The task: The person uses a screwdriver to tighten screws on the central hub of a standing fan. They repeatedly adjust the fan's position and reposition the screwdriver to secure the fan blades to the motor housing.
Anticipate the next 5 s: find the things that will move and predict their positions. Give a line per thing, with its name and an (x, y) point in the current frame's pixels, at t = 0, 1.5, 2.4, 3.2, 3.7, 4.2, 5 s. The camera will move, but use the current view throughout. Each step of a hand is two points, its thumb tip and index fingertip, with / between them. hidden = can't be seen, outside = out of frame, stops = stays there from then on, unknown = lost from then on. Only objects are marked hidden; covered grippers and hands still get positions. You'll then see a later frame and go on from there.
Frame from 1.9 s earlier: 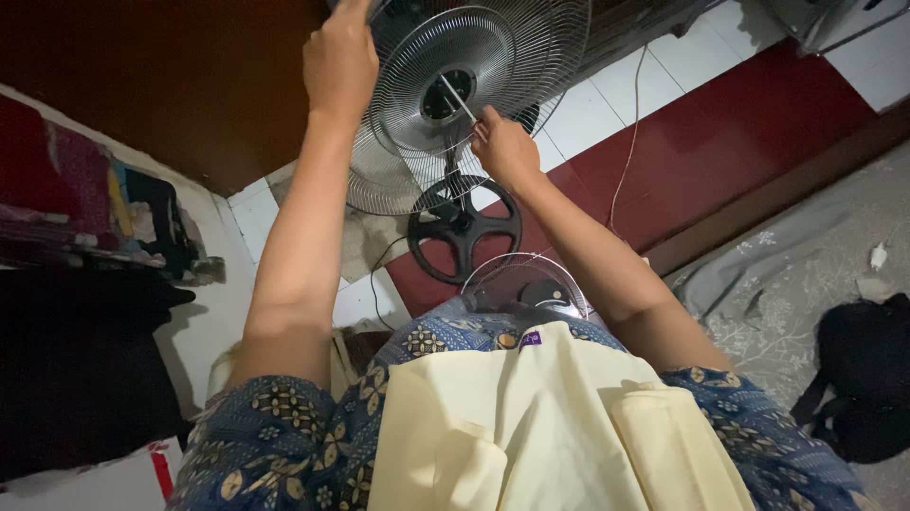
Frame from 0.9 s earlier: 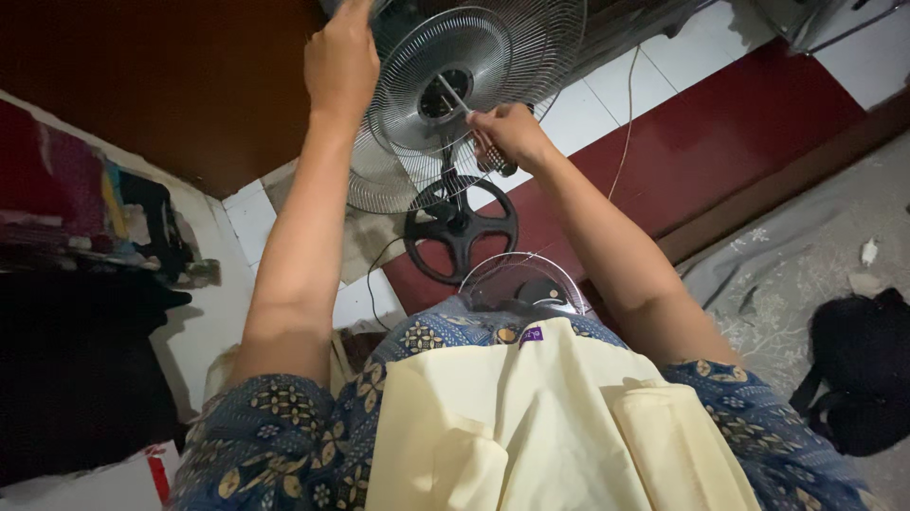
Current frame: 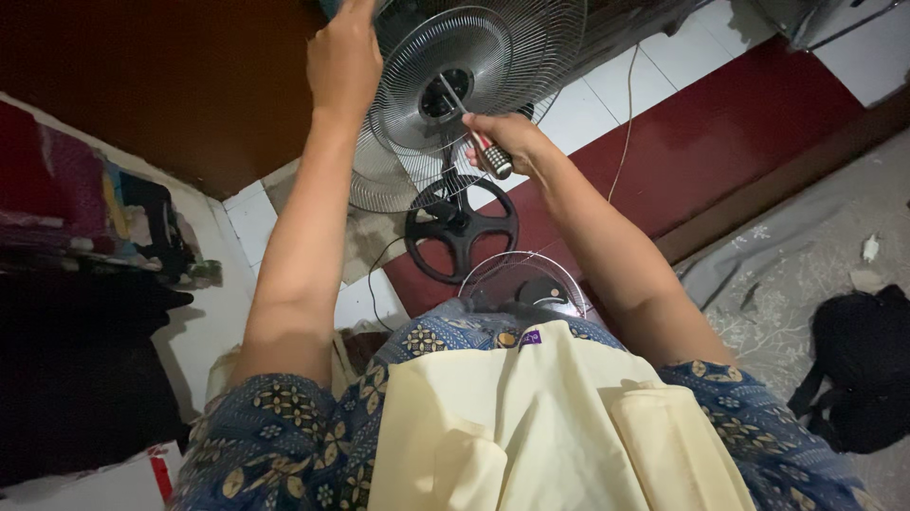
screwdriver with patterned handle: (479, 135) (480, 134) (527, 220) (634, 323) (634, 326) (631, 316) (635, 300)
standing fan with wire rear guard: (445, 94) (450, 92) (403, 193) stops
left hand: (368, 24)/outside (377, 20)/outside (457, 104)/(466, 82) (579, 315)/(586, 306) (591, 311)/(608, 296) (590, 297)/(606, 285) (591, 300)/(603, 286)
right hand: (469, 115)/(470, 134) (475, 105)/(462, 121) (518, 195)/(516, 209) (629, 316)/(626, 326) (632, 321)/(631, 325) (624, 310)/(629, 312) (628, 294)/(636, 297)

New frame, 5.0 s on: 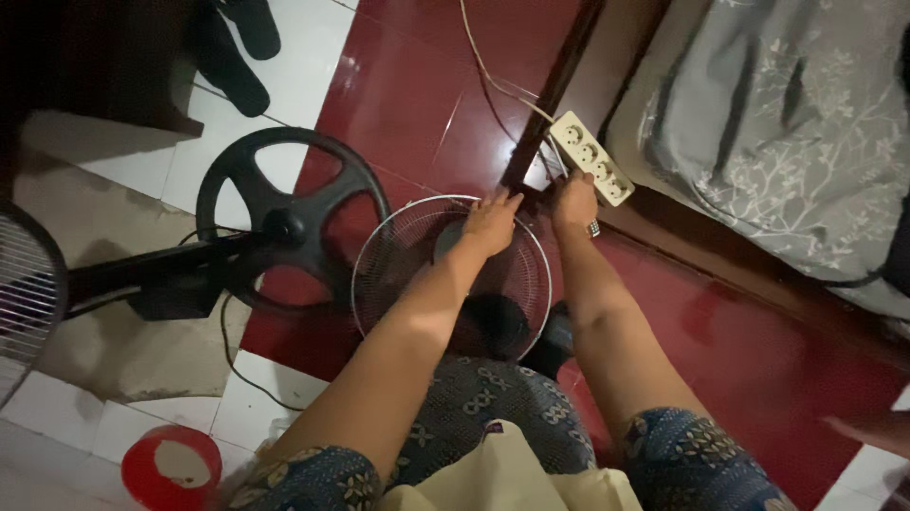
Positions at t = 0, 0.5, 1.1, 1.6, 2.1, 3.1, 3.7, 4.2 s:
right hand: (558, 181)/(572, 179) (574, 184)/(575, 178) (579, 178)/(580, 169) (572, 174)/(575, 165) (574, 172)/(574, 168) stops

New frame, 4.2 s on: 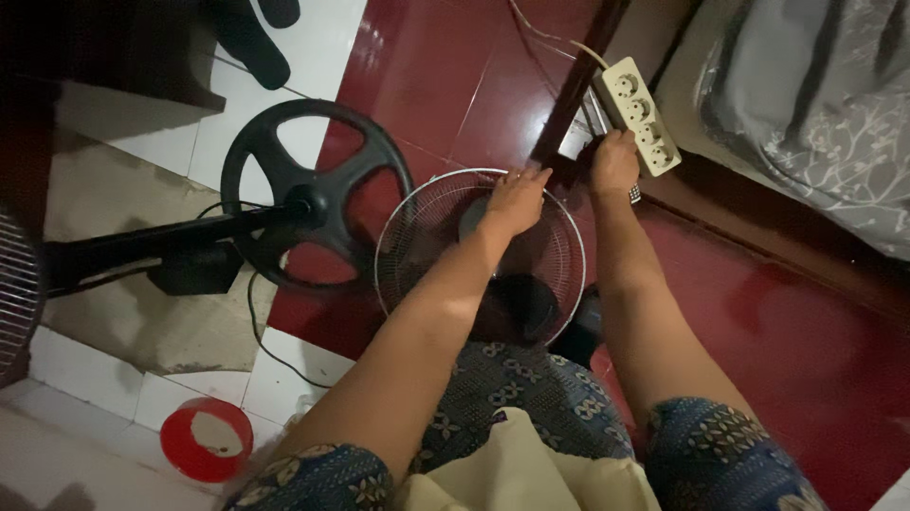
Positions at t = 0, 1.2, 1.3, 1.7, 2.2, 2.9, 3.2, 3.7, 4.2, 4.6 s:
screwdriver with patterned handle: (611, 143) (619, 146) (616, 146) (615, 140) (541, 162) (226, 209) (110, 215) (146, 252) (68, 293) outside
left hand: (539, 198)/(548, 166) (548, 85)/(571, 93) (545, 81)/(572, 87) (547, 70)/(579, 73) (486, 127)/(509, 124) (274, 123)/(301, 137) (179, 168)/(212, 185) (58, 181)/(90, 167) outside outside
right hand: (611, 143)/(613, 142) (610, 141)/(614, 135) (611, 140)/(610, 133) (610, 130)/(610, 134) (524, 149)/(539, 148) (189, 229)/(222, 213) (90, 251)/(123, 229) (60, 232)/(97, 228) (2, 307)/(40, 275) outside

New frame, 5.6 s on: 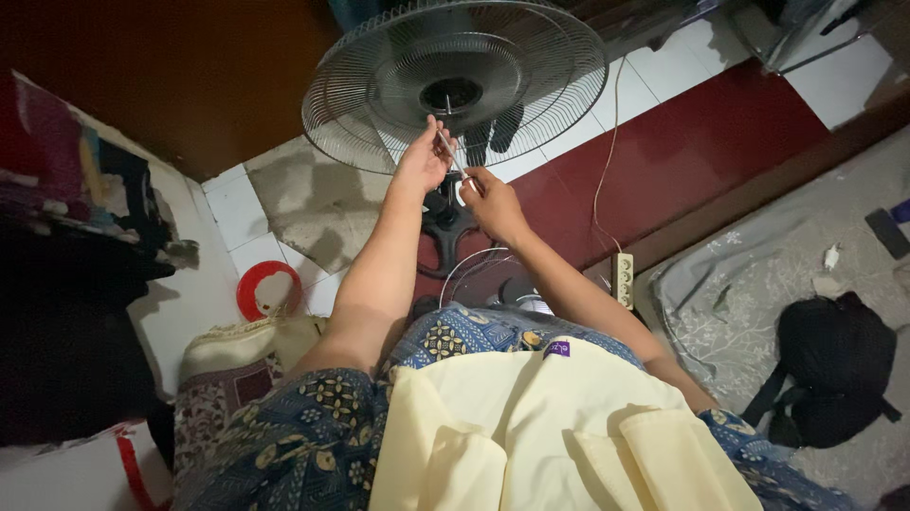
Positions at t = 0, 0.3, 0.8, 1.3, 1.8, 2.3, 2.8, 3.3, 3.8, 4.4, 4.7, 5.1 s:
screwdriver with patterned handle: (465, 177) (471, 177) (463, 183) (451, 186) (450, 189) (447, 187) (445, 188) (444, 187) (443, 188) (445, 188) (457, 193) (472, 192)
standing fan with wire rear guard: (449, 95) (449, 95) (449, 95) (449, 95) (449, 95) (459, 112) (457, 114) (457, 114) (456, 113) (456, 113) (458, 107) (470, 110)
left hand: (429, 120)/(440, 129) (433, 120)/(442, 130) (432, 125)/(440, 133) (430, 129)/(434, 129) (430, 127)/(434, 128) (430, 122)/(433, 125) (430, 125)/(433, 129) (432, 125)/(434, 134) (427, 125)/(429, 131) (427, 126)/(429, 131) (444, 135)/(444, 140) (458, 136)/(457, 142)
right hand: (462, 186)/(467, 172) (471, 191)/(472, 169) (459, 196)/(479, 188) (443, 187)/(457, 188) (439, 185)/(447, 188) (441, 182)/(445, 187) (440, 185)/(443, 190) (439, 185)/(439, 192) (438, 185)/(442, 192) (440, 186)/(442, 195) (452, 192)/(455, 200) (470, 193)/(476, 198)

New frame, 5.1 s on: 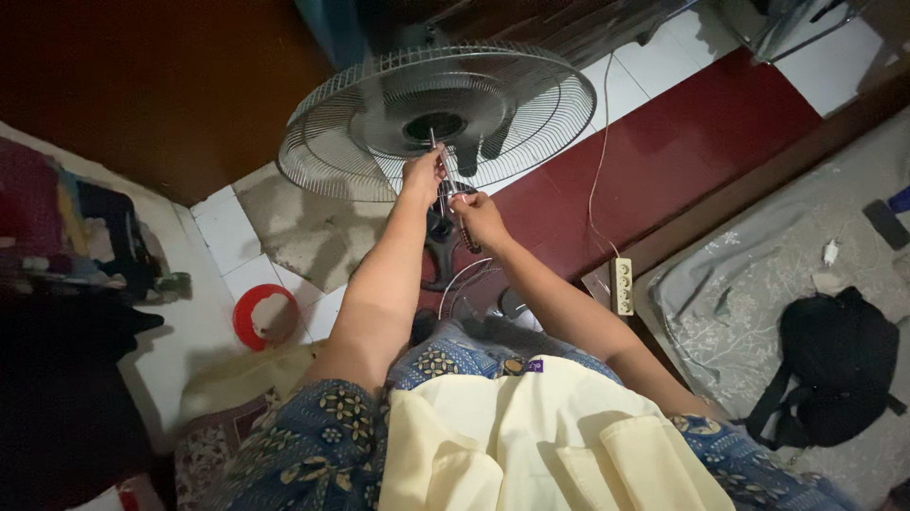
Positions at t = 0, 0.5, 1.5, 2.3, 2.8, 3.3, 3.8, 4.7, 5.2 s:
screwdriver with patterned handle: (456, 200) (459, 202) (460, 199) (454, 197) (456, 195) (455, 193) (471, 206) (478, 204) (483, 210)
left hand: (441, 145)/(441, 151) (443, 145)/(445, 151) (438, 143)/(443, 146) (418, 144)/(428, 148) (422, 146)/(428, 148) (422, 147)/(427, 148) (437, 149)/(441, 153) (416, 168)/(422, 177) (397, 194)/(405, 204)
right hand: (454, 201)/(461, 206) (455, 198)/(460, 209) (455, 196)/(461, 199) (451, 197)/(461, 203) (453, 196)/(467, 199) (454, 197)/(466, 197) (452, 186)/(450, 164) (449, 173)/(439, 150) (454, 171)/(445, 148)

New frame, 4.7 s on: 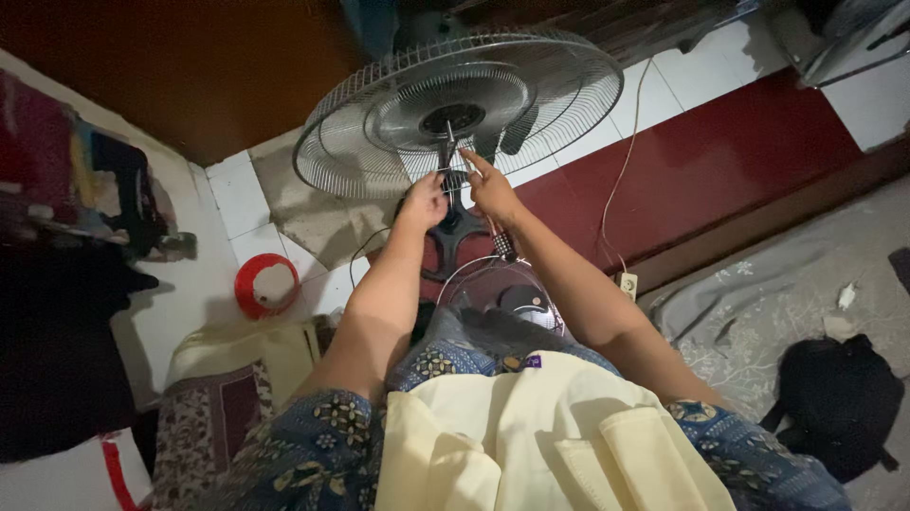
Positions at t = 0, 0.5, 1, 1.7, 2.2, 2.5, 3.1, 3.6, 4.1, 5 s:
screwdriver with patterned handle: (496, 210) (502, 216) (492, 214) (481, 216) (484, 217) (484, 216) (490, 210) (490, 210) (486, 214) (511, 232)
standing fan with wire rear guard: (452, 121) (460, 126) (455, 109) (454, 119) (458, 129) (460, 137) (464, 130) (464, 126) (467, 121) (472, 129)
left hand: (436, 167)/(442, 176) (415, 192)/(422, 202) (408, 199)/(418, 211) (400, 208)/(406, 222) (398, 215)/(405, 228) (402, 216)/(413, 229) (408, 219)/(420, 230) (409, 215)/(423, 224) stops
right hand: (470, 176)/(462, 152) (475, 175)/(468, 151) (472, 170)/(466, 145) (464, 176)/(457, 153) (469, 180)/(462, 159) (469, 184)/(462, 162) (470, 173)/(465, 147) (471, 182)/(465, 147) (470, 178)/(469, 144) (504, 191)/(506, 165)

